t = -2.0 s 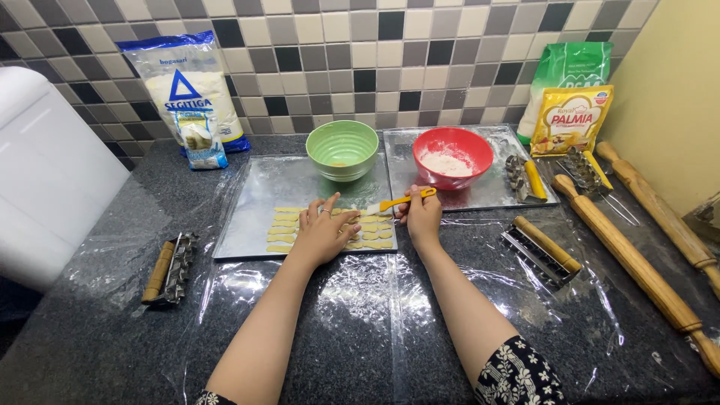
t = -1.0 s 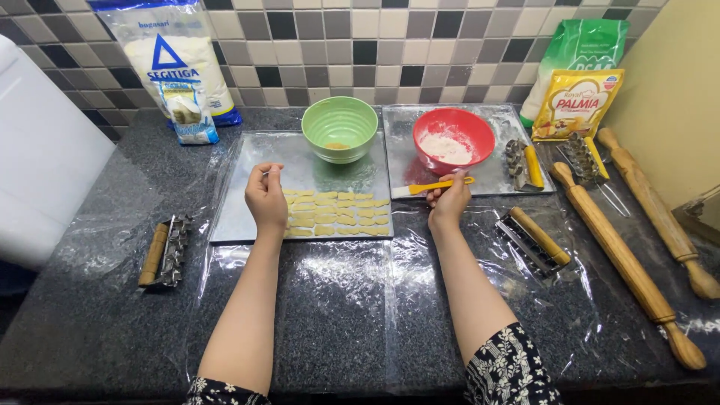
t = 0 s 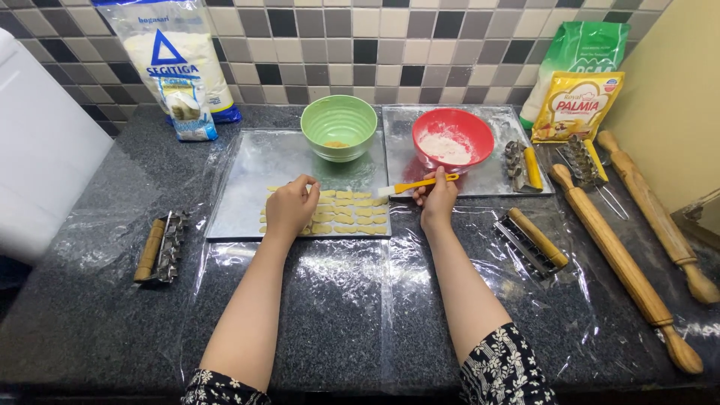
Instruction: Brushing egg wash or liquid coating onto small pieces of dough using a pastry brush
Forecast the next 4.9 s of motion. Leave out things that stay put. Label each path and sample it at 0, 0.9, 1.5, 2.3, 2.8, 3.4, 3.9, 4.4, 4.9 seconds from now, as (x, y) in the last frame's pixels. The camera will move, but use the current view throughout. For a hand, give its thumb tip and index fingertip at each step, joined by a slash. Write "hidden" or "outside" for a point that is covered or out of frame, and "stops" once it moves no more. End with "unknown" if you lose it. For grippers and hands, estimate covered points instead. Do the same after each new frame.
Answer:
yellow pastry brush: (416, 185) (413, 185) (388, 196) (367, 204) (369, 205) (373, 203) (461, 150) (451, 150) (493, 161)
left hand: (317, 189)/(315, 189) (326, 195)/(326, 194) (340, 214)/(337, 212) (335, 228)/(330, 222) (337, 230)/(331, 225) (339, 231)/(333, 227) (339, 230)/(333, 227) (334, 213)/(333, 211) (334, 215)/(335, 213)
right hand: (443, 167)/(426, 177) (440, 166)/(424, 177) (400, 167)/(393, 183) (376, 180)/(370, 194) (376, 180)/(372, 194) (381, 177)/(376, 191) (473, 148)/(466, 147) (452, 157)/(451, 157) (502, 160)/(503, 156)

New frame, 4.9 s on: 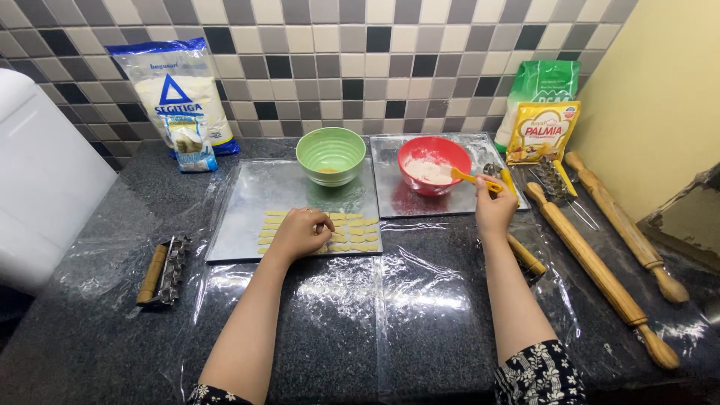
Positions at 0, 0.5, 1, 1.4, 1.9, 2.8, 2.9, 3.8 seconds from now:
yellow pastry brush: (470, 179) (470, 170) (459, 176) (459, 175) (465, 172) (377, 225) (377, 224) (373, 229)
right hand: (479, 178)/(479, 174) (482, 181)/(476, 175) (471, 184)/(466, 181) (472, 184)/(468, 180) (479, 183)/(473, 178) (393, 217)/(388, 216) (394, 217)/(389, 216) (386, 220)/(381, 219)

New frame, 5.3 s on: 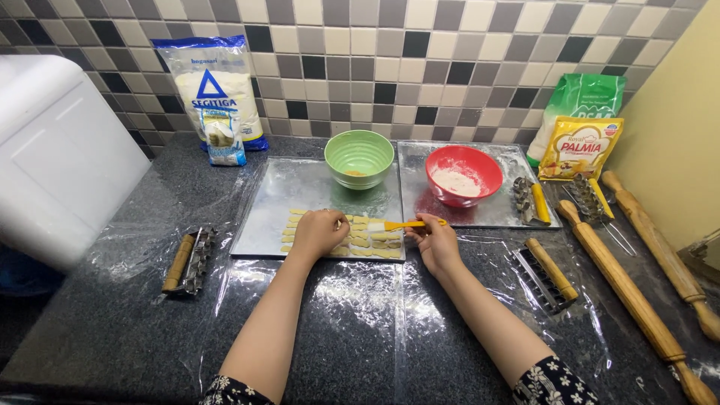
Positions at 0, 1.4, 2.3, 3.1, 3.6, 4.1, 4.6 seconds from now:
yellow pastry brush: (406, 225) (390, 225) (395, 226) (396, 220) (386, 221) (388, 220) (392, 222)
right hand: (423, 216)/(419, 216) (395, 223)/(398, 217) (402, 221)/(403, 218) (405, 217)/(406, 214) (394, 219)/(393, 214) (398, 219)/(397, 215) (403, 219)/(401, 216)

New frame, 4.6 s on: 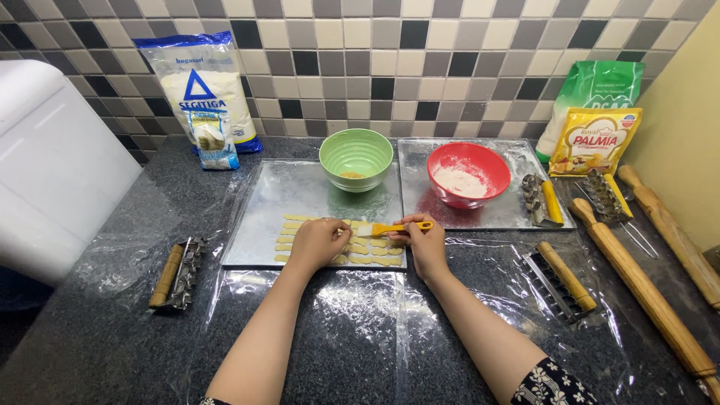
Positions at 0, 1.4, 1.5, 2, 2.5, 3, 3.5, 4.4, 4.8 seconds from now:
yellow pastry brush: (394, 228) (391, 224) (388, 225) (389, 226) (390, 228) (396, 225) (406, 215) (394, 218) (374, 239)
left hand: (347, 233)/(346, 234) (337, 232)/(342, 224) (336, 231)/(343, 224) (342, 237)/(349, 226) (341, 237)/(350, 227) (342, 236)/(349, 227) (337, 232)/(344, 212) (327, 242)/(322, 242) (312, 251)/(308, 251)
right hand: (405, 225)/(403, 222) (397, 224)/(398, 218) (393, 225)/(394, 219) (393, 226)/(391, 220) (397, 228)/(394, 221) (404, 226)/(400, 219) (415, 218)/(412, 213) (399, 214)/(400, 214) (383, 225)/(379, 232)

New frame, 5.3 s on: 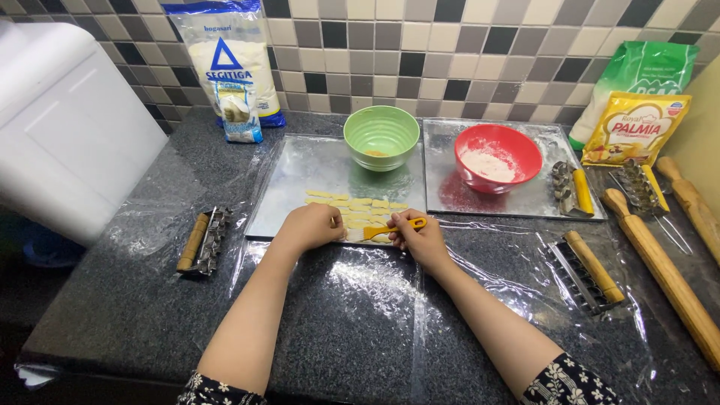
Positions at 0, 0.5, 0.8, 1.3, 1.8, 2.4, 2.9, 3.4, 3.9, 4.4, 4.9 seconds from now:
yellow pastry brush: (387, 230) (391, 229) (394, 228) (400, 217) (386, 222) (390, 223) (396, 222) stops
left hand: (344, 233)/(336, 231) (343, 235)/(337, 235) (342, 236)/(338, 234) (341, 235)/(336, 234) (342, 237)/(336, 227) (345, 237)/(349, 223) stops
right hand: (392, 214)/(390, 225) (396, 212)/(393, 224) (401, 210)/(396, 223) (411, 202)/(404, 212) (389, 219)/(388, 217) (394, 217)/(393, 217) (401, 214)/(399, 217) stops

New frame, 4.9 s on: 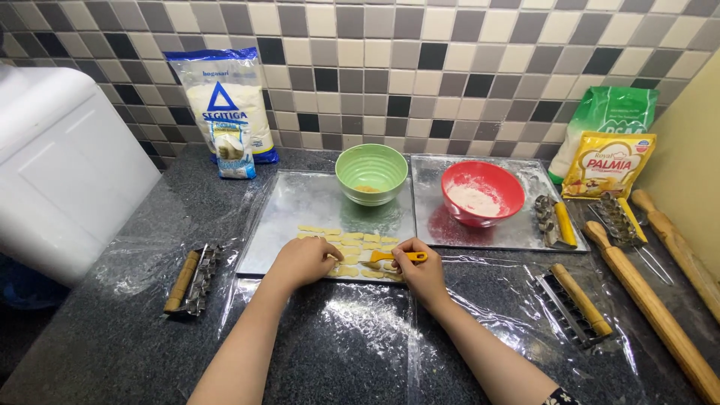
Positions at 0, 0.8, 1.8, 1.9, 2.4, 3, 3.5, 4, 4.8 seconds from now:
yellow pastry brush: (391, 256) (385, 243) (378, 242) (377, 241) (378, 242) (383, 243) (387, 242) (391, 241) (381, 238)
left hand: (330, 261)/(339, 259) (327, 252)/(333, 248) (328, 252)/(334, 251) (328, 253)/(335, 252) (330, 255)/(338, 252) (330, 257)/(341, 250) (330, 257)/(340, 251) (329, 258)/(340, 250) (327, 255)/(336, 242)
right hand: (394, 251)/(393, 253) (385, 245)/(386, 239) (388, 236)/(380, 234) (387, 237)/(378, 234) (387, 236)/(378, 236) (392, 236)/(383, 237) (397, 236)/(389, 238) (402, 235)/(392, 237) (390, 234)/(382, 233)

